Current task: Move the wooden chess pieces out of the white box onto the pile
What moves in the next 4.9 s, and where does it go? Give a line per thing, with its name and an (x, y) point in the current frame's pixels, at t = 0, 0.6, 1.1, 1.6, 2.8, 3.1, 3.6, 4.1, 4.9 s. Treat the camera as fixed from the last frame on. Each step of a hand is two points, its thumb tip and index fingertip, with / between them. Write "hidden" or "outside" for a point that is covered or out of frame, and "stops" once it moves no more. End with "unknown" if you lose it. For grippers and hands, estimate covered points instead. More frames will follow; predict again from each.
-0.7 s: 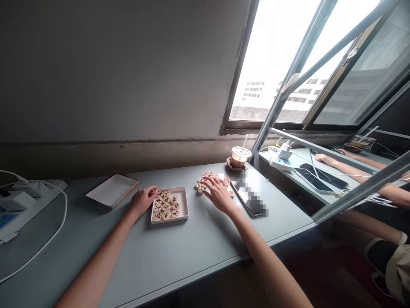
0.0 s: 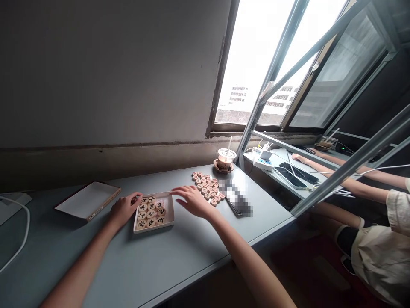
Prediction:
round wooden chess piece: (160, 205) (160, 205) (202, 199) hidden hidden hidden hidden hidden hidden
round wooden chess piece: (161, 212) (161, 212) (161, 212) (161, 212) (196, 196) (203, 196) stops
round wooden chess piece: (161, 220) (161, 220) (161, 220) (161, 220) (161, 220) (161, 220) (161, 220) (156, 224) (197, 189)
right hand: (177, 200)/(170, 194) (163, 207)/(159, 203) (200, 201)/(199, 197) (201, 202)/(196, 200) (195, 197)/(194, 194) (198, 195)/(196, 192) (162, 222)/(157, 214) (158, 225)/(158, 220) (196, 189)/(194, 188)

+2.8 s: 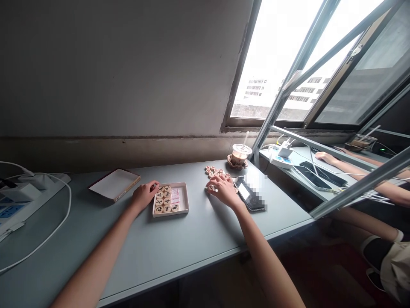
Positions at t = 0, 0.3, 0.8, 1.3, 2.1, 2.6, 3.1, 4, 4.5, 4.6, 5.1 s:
round wooden chess piece: (174, 208) (174, 208) (174, 208) (173, 210) (211, 182) stops
round wooden chess piece: (167, 189) (167, 189) (167, 189) (167, 189) (167, 189) (166, 191) (179, 185) (205, 180) hidden hidden hidden
right hand: (209, 189)/(208, 186) (211, 187)/(209, 185) (177, 209)/(173, 202) (174, 211)/(174, 207) (209, 182)/(207, 181) (171, 193)/(164, 191) (177, 187)/(177, 185) (201, 177)/(207, 169) (183, 188)/(179, 183) (179, 197)/(175, 192) (169, 198)/(167, 193)

